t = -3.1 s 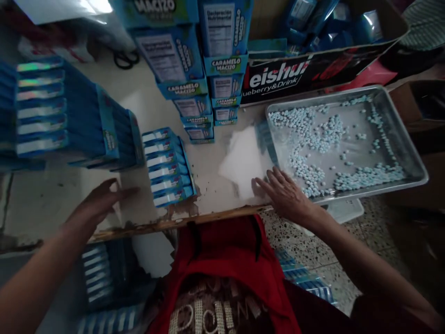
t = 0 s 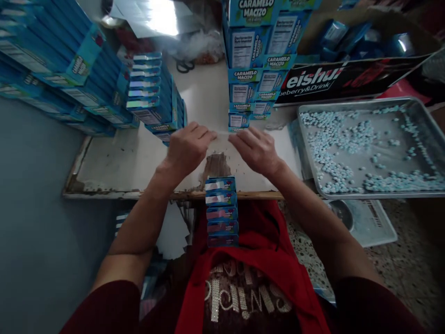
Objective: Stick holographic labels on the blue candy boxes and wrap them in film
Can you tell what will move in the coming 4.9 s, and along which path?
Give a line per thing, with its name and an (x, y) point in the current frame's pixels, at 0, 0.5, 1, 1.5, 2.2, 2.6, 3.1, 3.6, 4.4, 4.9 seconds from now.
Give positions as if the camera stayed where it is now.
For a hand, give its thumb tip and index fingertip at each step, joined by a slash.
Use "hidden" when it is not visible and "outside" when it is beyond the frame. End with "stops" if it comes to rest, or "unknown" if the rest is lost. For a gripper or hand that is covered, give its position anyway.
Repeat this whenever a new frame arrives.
tray of blue candy boxes: (222, 212) (222, 212) (222, 212) (222, 212) (222, 212) (222, 212) (222, 212) (222, 212) (239, 217) (238, 216)
clear plastic film sleeve: (222, 139) (215, 157) (217, 157) (216, 152) (221, 160) (217, 159) (221, 154) (227, 147) (234, 176) (235, 201)
left hand: (215, 134)/(212, 138) (206, 159)/(205, 164) (208, 164)/(208, 167) (209, 166)/(207, 170) (208, 173)/(209, 175) (199, 179)/(199, 183) (203, 183)/(205, 185) (206, 187)/(202, 188) (222, 220)/(222, 220) unknown
right hand: (233, 140)/(227, 140) (224, 161)/(225, 164) (222, 163)/(224, 163) (238, 160)/(237, 164) (240, 176)/(242, 179) (239, 178)/(239, 183) (243, 185)/(239, 188) (247, 187)/(246, 190) (256, 221)/(255, 226) (265, 260)/(259, 241)

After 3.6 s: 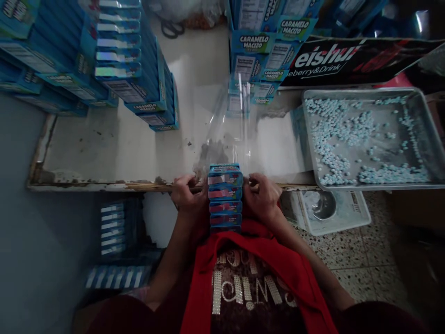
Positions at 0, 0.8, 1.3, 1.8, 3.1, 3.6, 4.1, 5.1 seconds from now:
tray of blue candy boxes: (225, 197) (238, 211) (237, 210) (239, 173) (238, 172) (244, 166) (143, 274) (65, 284)
clear plastic film sleeve: (226, 135) (232, 167) (233, 193) (236, 172) (237, 176) (244, 165) (145, 271) (66, 283)
left hand: (203, 179)/(198, 180) (220, 213)/(220, 213) unknown
right hand: (248, 180)/(246, 182) (256, 214)/(254, 218) (263, 251)/(257, 233) (245, 211)/(255, 179) (276, 180)/(266, 163) (251, 177)/(244, 163) (170, 273)/(151, 238) (165, 250)/(171, 239)

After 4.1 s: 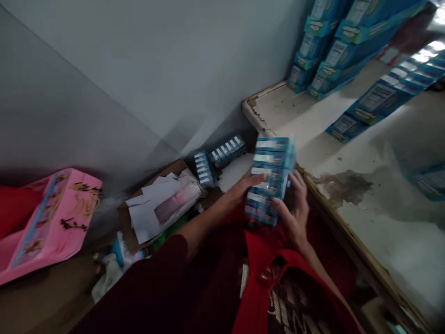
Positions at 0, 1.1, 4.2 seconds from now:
tray of blue candy boxes: (269, 180) (203, 144) (213, 148)
tray of blue candy boxes: (396, 85) (396, 85) (302, 215)
clear plastic film sleeve: (269, 180) (203, 145) (213, 148)
left hand: (269, 175)/(273, 166) (208, 142)/(205, 143) (307, 205)/(304, 213)
right hand: (273, 198)/(287, 173) (248, 187)/(249, 188) (374, 193)/(369, 192)

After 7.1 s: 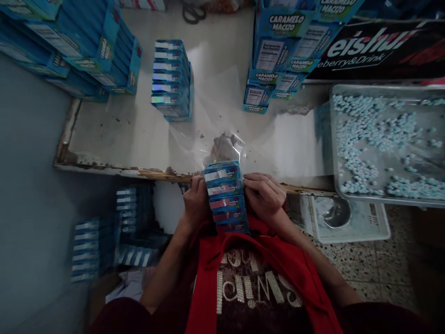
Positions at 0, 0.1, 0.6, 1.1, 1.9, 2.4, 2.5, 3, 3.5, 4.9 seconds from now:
tray of blue candy boxes: (227, 198) (227, 198) (227, 198) (227, 198) (232, 200) (233, 193) (234, 185) (242, 159) (246, 159) (177, 164)
clear plastic film sleeve: (216, 139) (217, 141) (225, 129) (222, 128) (231, 162) (233, 181) (233, 178) (242, 159) (244, 159) (178, 164)
left hand: (209, 188)/(209, 188) (212, 190)/(212, 189) (217, 190)/(215, 191) (215, 184)/(211, 192) (224, 213)/(221, 216) unknown
right hand: (246, 182)/(240, 187) (251, 188)/(246, 194) (256, 181)/(257, 180) (253, 180)/(252, 185) (262, 211)/(261, 214) (260, 230)/(256, 214) (259, 225)/(255, 208) (255, 211)/(269, 186) (254, 202)/(254, 192) (177, 201)/(182, 165)

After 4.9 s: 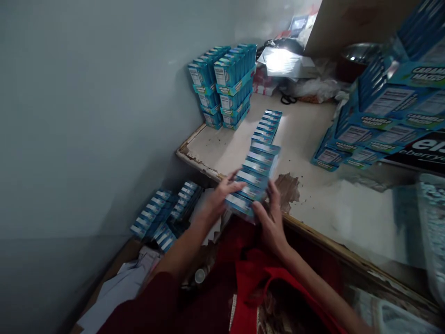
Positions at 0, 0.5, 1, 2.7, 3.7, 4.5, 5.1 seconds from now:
tray of blue candy boxes: (253, 180) (218, 157) (192, 140) stops
tray of blue candy boxes: (267, 127) (267, 127) (267, 127) hidden (274, 217) stops
clear plastic film sleeve: (253, 180) (219, 158) (192, 140) stops
clear plastic film sleeve: hidden hidden (363, 211) (315, 164) (281, 175) (292, 168) (286, 160)
right hand: (255, 202)/(265, 180) (292, 206)/(291, 204) (354, 233)/(356, 222) (315, 186)/(329, 196) (300, 183)/(298, 187) (308, 191)/(303, 199) (303, 205)/(298, 205)

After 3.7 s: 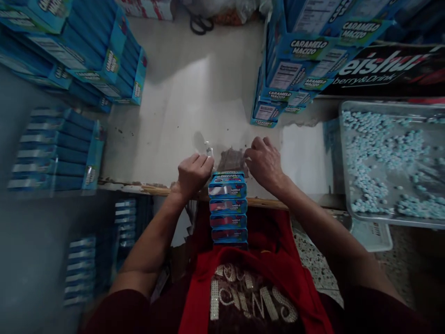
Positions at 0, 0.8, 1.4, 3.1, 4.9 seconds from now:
tray of blue candy boxes: (228, 208) (228, 208) (228, 208) (240, 209) outside
clear plastic film sleeve: (224, 153) (226, 153) (220, 136) (243, 209) outside
left hand: (208, 160)/(208, 169) (203, 183)/(204, 187) (203, 187)/(200, 190) unknown
right hand: (246, 155)/(246, 160) (251, 180)/(248, 189) (251, 190)/(247, 191) (261, 245)/(264, 225) unknown

